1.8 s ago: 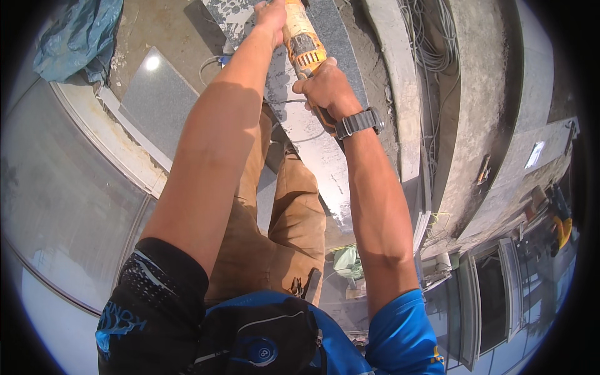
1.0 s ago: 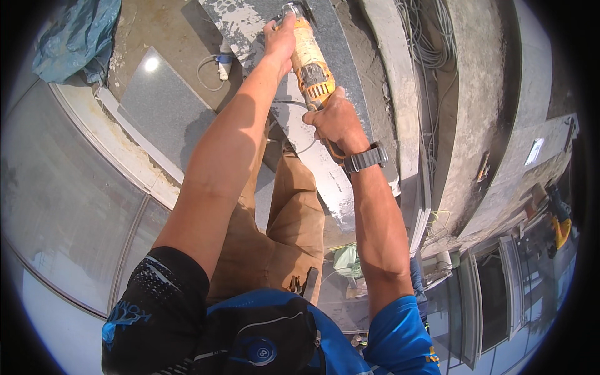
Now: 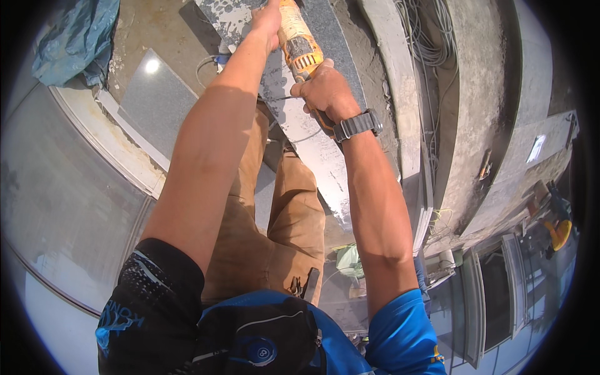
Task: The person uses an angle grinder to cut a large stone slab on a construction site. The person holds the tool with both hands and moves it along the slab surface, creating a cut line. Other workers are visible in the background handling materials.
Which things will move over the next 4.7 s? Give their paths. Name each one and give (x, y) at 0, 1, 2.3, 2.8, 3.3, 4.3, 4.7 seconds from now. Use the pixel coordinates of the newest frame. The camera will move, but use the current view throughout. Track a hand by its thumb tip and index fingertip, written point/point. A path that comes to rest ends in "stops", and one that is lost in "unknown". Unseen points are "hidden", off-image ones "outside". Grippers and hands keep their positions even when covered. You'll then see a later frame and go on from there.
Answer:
yellow angle grinder: (299, 45) (302, 54) (304, 59) (305, 58) (312, 75) (307, 66) (303, 66)
left hand: outside/(267, 9) (279, 0)/(277, 14) (283, 8)/(281, 22) (283, 10)/(276, 24) (289, 15)/(276, 28) (281, 11)/(270, 26) (275, 8)/(277, 22)
right hand: (290, 90)/(319, 76) (293, 98)/(320, 83) (294, 101)/(322, 86) (295, 102)/(323, 87) (304, 120)/(328, 105) (302, 109)/(324, 95) (297, 109)/(323, 92)

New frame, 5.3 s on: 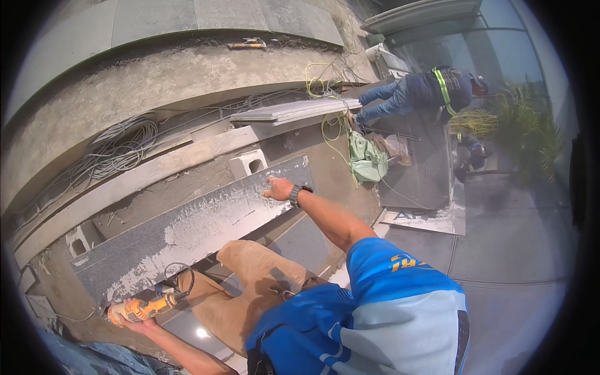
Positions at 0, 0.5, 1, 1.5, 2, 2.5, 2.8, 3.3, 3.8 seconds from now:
yellow angle grinder: (142, 309) (146, 317) (130, 284) (147, 290) (209, 301) (213, 293) (225, 299) (247, 305) (258, 306)
left hand: (117, 311)/(121, 299) (114, 321)/(121, 302) (98, 290)/(108, 273) (119, 305)/(127, 283) (184, 325)/(182, 302) (186, 303)/(184, 283) (201, 310)/(196, 290) (235, 338)/(223, 313) (248, 339)/(235, 313)
right hand: (260, 195)/(268, 179) (400, 202)/(387, 214) unknown

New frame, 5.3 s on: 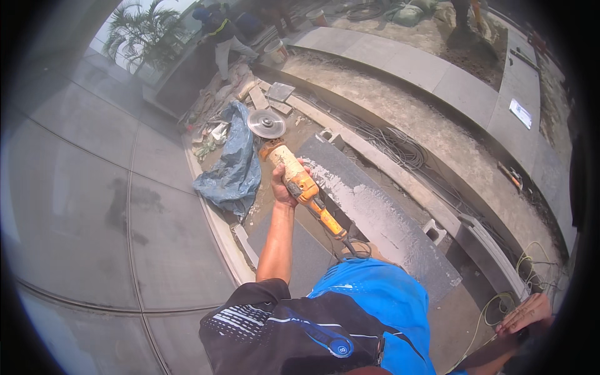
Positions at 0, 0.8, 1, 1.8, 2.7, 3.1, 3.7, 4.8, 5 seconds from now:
yellow angle grinder: (300, 185) (306, 189) (316, 190) (313, 188) (310, 205) (331, 206) (358, 206) (345, 181) (343, 179)
left hand: (278, 166)/(294, 156) (288, 170)/(305, 166) (296, 171)/(315, 166) (291, 170)/(307, 165) (283, 190)/(302, 180) (318, 195)/(327, 191) (342, 187)/(341, 195) (333, 164)/(331, 172) (332, 165)/(331, 173)

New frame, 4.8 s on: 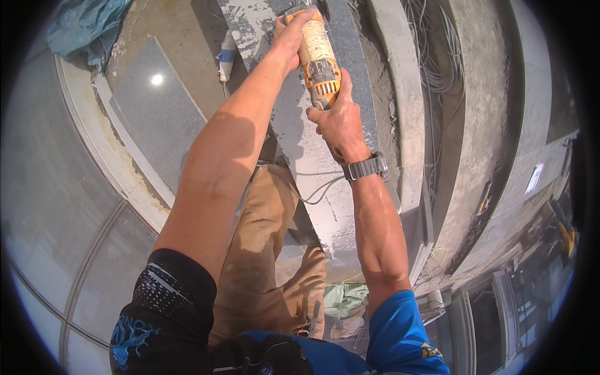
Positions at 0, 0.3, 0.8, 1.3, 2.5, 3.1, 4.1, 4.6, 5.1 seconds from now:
yellow angle grinder: (321, 70) (316, 58) (311, 38) (317, 60) (315, 56) (318, 61) (317, 53) (323, 70) (324, 79)
left hand: (314, 12)/(296, 17) (308, 6)/(292, 16) outside/(286, 4) (308, 5)/(292, 16) (310, 8)/(293, 21) (311, 9)/(289, 20) (312, 11)/(288, 24) (314, 12)/(289, 23) (315, 17)/(291, 29)
right hand: (310, 114)/(344, 74) (307, 103)/(342, 66) (303, 82)/(340, 47) (307, 104)/(345, 66) (306, 99)/(342, 62) (308, 104)/(343, 65) (309, 97)/(342, 59) (315, 115)/(349, 75) (318, 123)/(349, 80)

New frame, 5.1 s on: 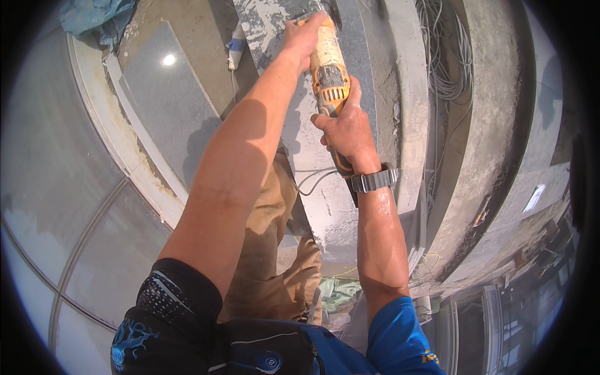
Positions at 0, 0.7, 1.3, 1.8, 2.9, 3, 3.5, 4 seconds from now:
yellow angle grinder: (329, 76) (327, 64) (327, 73) (325, 68) (333, 85) (329, 81) (326, 54) (330, 81)
right hand: (318, 119)/(354, 80) (315, 107)/(352, 71) (315, 115)/(352, 77) (314, 111)/(352, 76) (320, 128)/(357, 91) (318, 124)/(355, 87) (315, 100)/(353, 67) (319, 125)/(357, 87)

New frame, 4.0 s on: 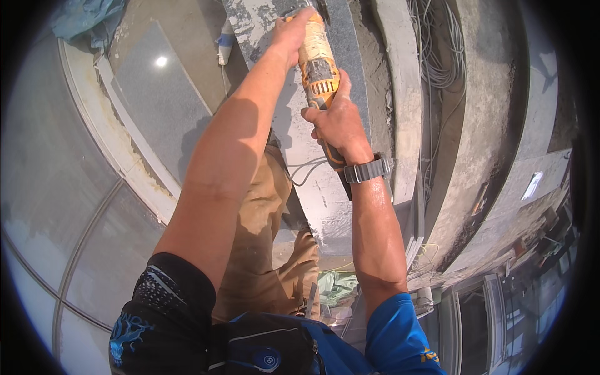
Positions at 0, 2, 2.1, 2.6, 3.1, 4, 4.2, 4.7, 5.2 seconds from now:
yellow angle grinder: (318, 69) (316, 61) (316, 53) (319, 74) (317, 64) (321, 78) (317, 64) (315, 60) (319, 75)
right hand: (307, 113)/(345, 75) (305, 104)/(340, 67) (305, 97)/(339, 61) (308, 117)/(343, 78) (306, 107)/(341, 70) (310, 119)/(344, 80) (306, 106)/(340, 68) (303, 100)/(328, 87) (307, 116)/(331, 104)

